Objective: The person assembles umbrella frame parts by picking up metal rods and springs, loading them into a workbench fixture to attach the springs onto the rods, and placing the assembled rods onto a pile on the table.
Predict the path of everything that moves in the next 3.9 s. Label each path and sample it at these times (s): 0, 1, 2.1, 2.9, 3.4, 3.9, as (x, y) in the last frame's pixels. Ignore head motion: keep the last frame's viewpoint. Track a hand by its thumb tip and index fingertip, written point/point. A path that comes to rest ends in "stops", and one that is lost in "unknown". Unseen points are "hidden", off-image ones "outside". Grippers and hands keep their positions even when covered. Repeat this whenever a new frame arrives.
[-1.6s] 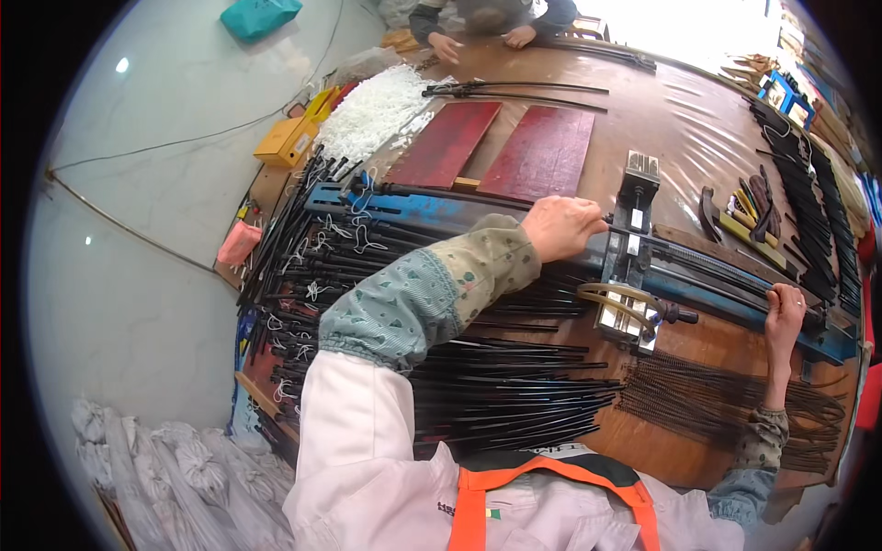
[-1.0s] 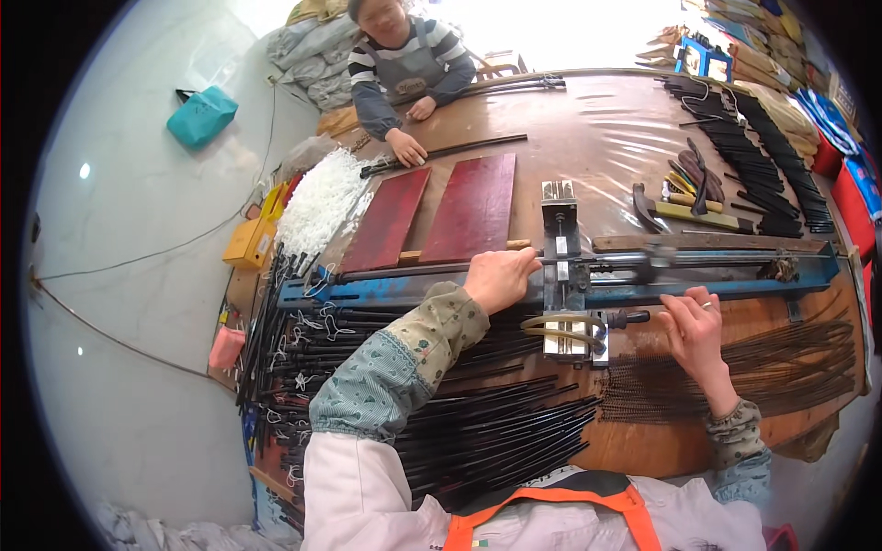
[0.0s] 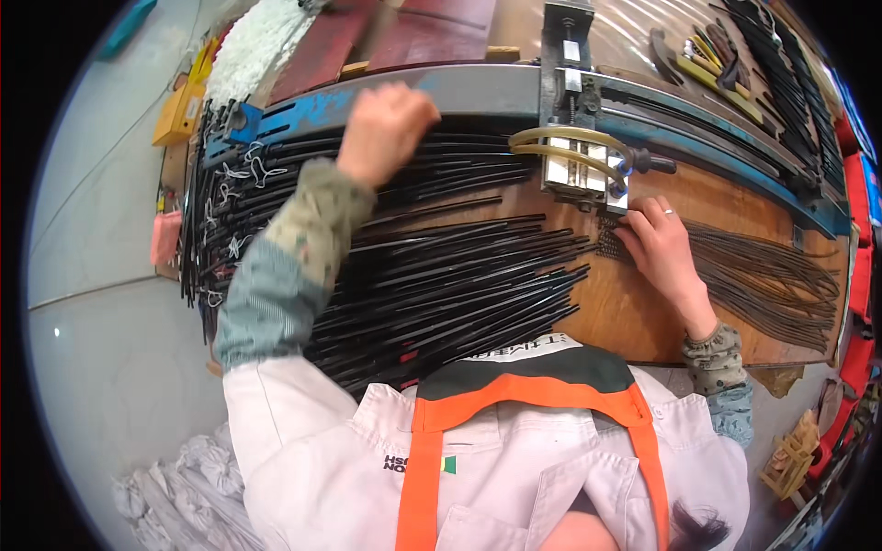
black umbrella shaft rod: hidden (427, 239) (626, 91) (500, 72) (332, 5) (271, 109)
long coil spring: hidden (746, 271) (749, 206) (738, 202) outside outside
left hand: (430, 116)/(426, 117) (563, 241)/(551, 229) (664, 132)/(713, 138) (587, 122)/(640, 104) outside (296, 88)/(293, 66)
right hand: (626, 231)/(629, 220) (611, 244)/(606, 231) (723, 200)/(753, 161) (722, 202)/(743, 173) (660, 105)/(654, 97) (501, 78)/(522, 79)

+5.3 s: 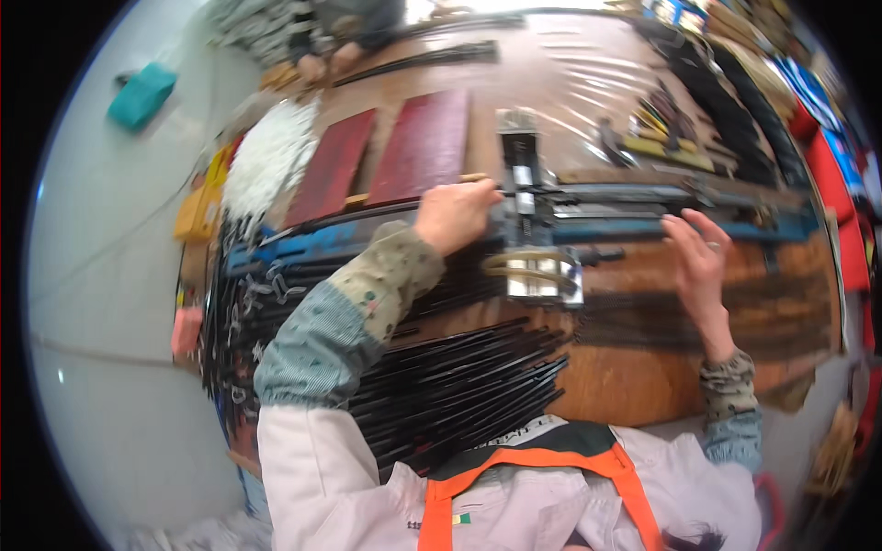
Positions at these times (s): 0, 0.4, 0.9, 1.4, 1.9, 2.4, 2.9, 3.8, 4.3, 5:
black umbrella shaft rod: (407, 207) (426, 206) (394, 174) (376, 89) (376, 89) hidden hidden hidden hidden hidden
black umbrella shaft rod: hidden hidden hidden hidden (422, 351) (469, 326) (523, 218) (490, 216) (473, 262) (339, 179)
long coil spring: hidden hidden hidden hidden (716, 329) (718, 306) (711, 246) (679, 233) (674, 287) (578, 59)
left hand: (496, 197)/(484, 199) (499, 200)/(484, 203) (436, 173)/(436, 168) (472, 331)/(463, 325) (524, 345)/(529, 325) (472, 340)/(479, 317) (557, 231)/(580, 216) (525, 227)/(566, 208) (499, 274)/(535, 250) (351, 184)/(353, 163)
right hand: (676, 242)/(669, 223) (620, 272)/(614, 252) (587, 331)/(592, 308) (598, 302)/(613, 300) (585, 339)/(583, 328) (593, 328)/(606, 315) (696, 266)/(713, 228) (664, 269)/(675, 240) (632, 285)/(637, 267) (600, 202)/(599, 193)

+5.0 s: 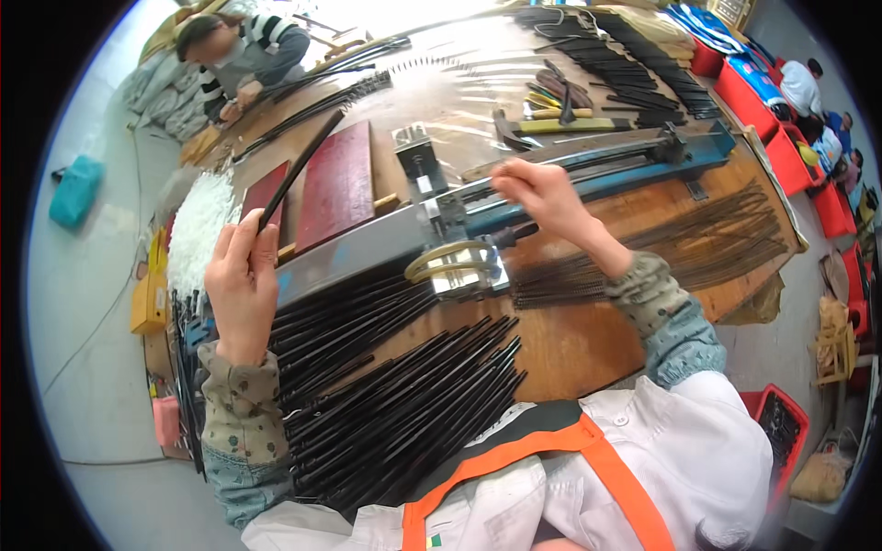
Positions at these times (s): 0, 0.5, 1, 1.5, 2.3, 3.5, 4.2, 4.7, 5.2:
black umbrella shaft rod: (256, 234) (243, 297) (267, 283) (319, 245) (327, 240) (297, 153) hidden hidden hidden
black umbrella shaft rod: hidden hidden hidden hidden hidden hidden (389, 373) (378, 371) (359, 353)
long coil spring: (441, 63) (339, 93) (474, 167) (545, 168) hidden hidden hidden hidden hidden
long coil spring: hidden hidden hidden hidden hidden hidden (649, 265) (636, 284) (642, 277)
left hand: (265, 235)/(262, 216) (250, 292)/(243, 276) (291, 276)/(290, 256) (399, 216)/(393, 215) (397, 213)/(388, 218) (417, 320)/(411, 317) (496, 333)/(489, 324) (504, 341)/(496, 338) (495, 337)/(494, 327)
right hand: (495, 185)/(493, 178) (391, 196)/(398, 192) (568, 151)/(566, 151) (613, 149)/(617, 148) (544, 224)/(534, 207) (536, 274)/(544, 274) (530, 317)/(526, 312) (546, 322)/(518, 308) (531, 316)/(525, 311)

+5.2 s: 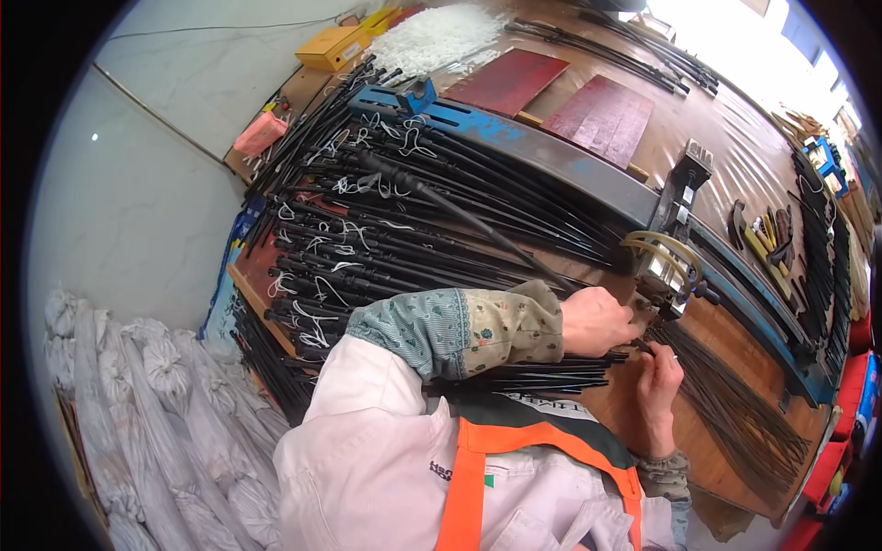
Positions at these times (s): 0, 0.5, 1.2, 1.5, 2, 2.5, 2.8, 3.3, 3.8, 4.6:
black umbrella shaft rod: (507, 244) (742, 265) (761, 323) (766, 331) (760, 300) (733, 245) (672, 113) (519, 109) (522, 108) (588, 143)
long coil spring: (730, 406) (757, 392) (787, 403) (781, 407) (777, 376) (770, 314) (786, 185) (699, 87) (659, 110) (733, 270)
left hand: (611, 339)/(616, 332) (702, 279)/(736, 280) (737, 306)/(749, 307) (736, 319)/(748, 321) (727, 286)/(746, 293) (704, 231)/(733, 237) (659, 112)/(686, 99) (506, 121)/(524, 100) (512, 119)/(529, 97) (647, 196)/(640, 190)
right hand: (646, 353)/(647, 345) (749, 382)/(760, 368) (794, 412)/(803, 413) (785, 401)/(798, 399) (754, 375)/(781, 361) (764, 339)/(773, 325) (743, 285)/(744, 279) (681, 171)/(678, 170) (627, 190)/(634, 187) (780, 309)/(782, 314)

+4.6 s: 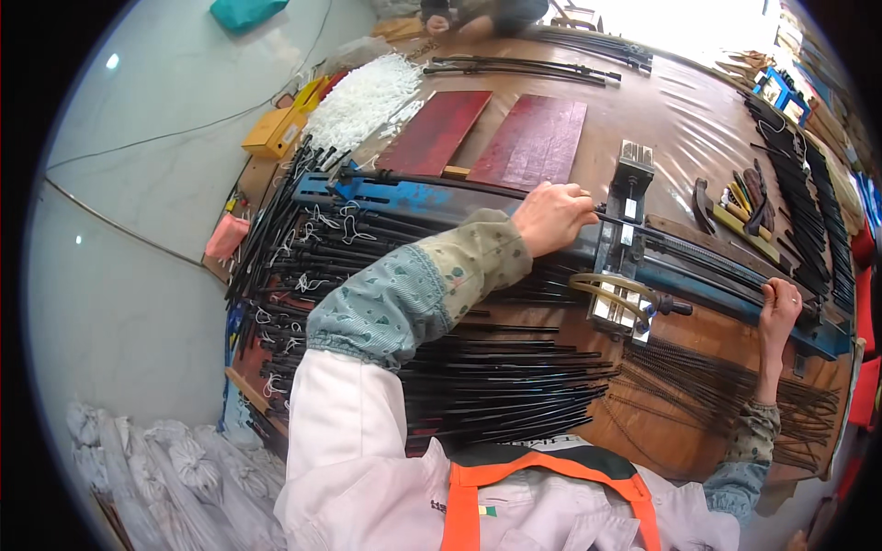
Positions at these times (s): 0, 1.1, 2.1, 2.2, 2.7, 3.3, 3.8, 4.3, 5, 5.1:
black umbrella shaft rod: (503, 193) (548, 201) (526, 93) (526, 93) hidden hidden hidden hidden hidden hidden
black umbrella shaft rod: hidden hidden hidden (461, 327) (467, 331) (500, 254) (576, 232) (489, 204) (551, 255) (558, 262)
long coil spring: hidden hidden hidden (724, 386) (737, 413) (724, 369) (761, 317) (730, 313) (729, 335) (723, 362)
left hand: (592, 218)/(584, 214) (587, 212)/(581, 206) (550, 342)/(547, 336) (545, 348)/(549, 337) (563, 368)/(569, 353) (574, 299)/(589, 286) (648, 259)/(683, 239) (559, 232)/(591, 215) (548, 261)/(588, 245) (561, 276)/(599, 263)
right hand: (769, 283)/(773, 287) (672, 314)/(679, 301) (607, 350)/(608, 337) (603, 354)/(605, 347) (615, 367)/(621, 365) (710, 358)/(730, 334) (728, 314)/(744, 296) (728, 330)/(727, 310) (714, 343)/(729, 348) (704, 347)/(721, 344)

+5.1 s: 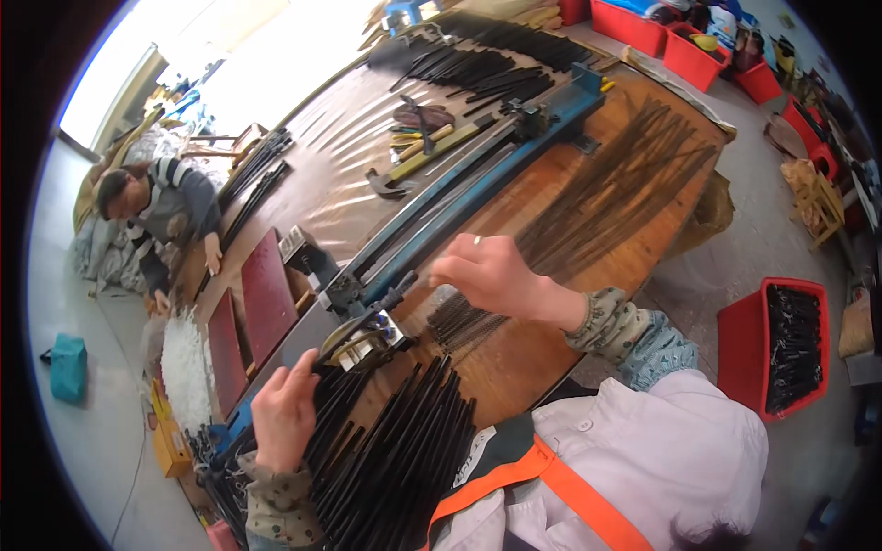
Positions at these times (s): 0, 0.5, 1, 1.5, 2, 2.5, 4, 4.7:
black umbrella shaft rod: (294, 379) (296, 392) (291, 429) (288, 422) (205, 392) (227, 420) (271, 354) (261, 340)
long coil spring: (462, 269) (445, 256) (406, 293) (395, 293) (267, 141) (250, 248) (364, 249) hidden
left hand: (309, 379)/(310, 349) (331, 377)/(333, 344) (328, 401)/(324, 378) (317, 399)/(313, 372) (215, 376)/(208, 366) (233, 409)/(225, 402) (313, 308)/(307, 314) (293, 311)/(286, 312)
right hand: (434, 284)/(438, 267) (430, 282)/(429, 265) (397, 319)/(378, 315) (374, 326)/(357, 312) (333, 255)/(334, 257) (316, 316)/(324, 307) (456, 243)/(438, 231) (460, 312)/(448, 299)

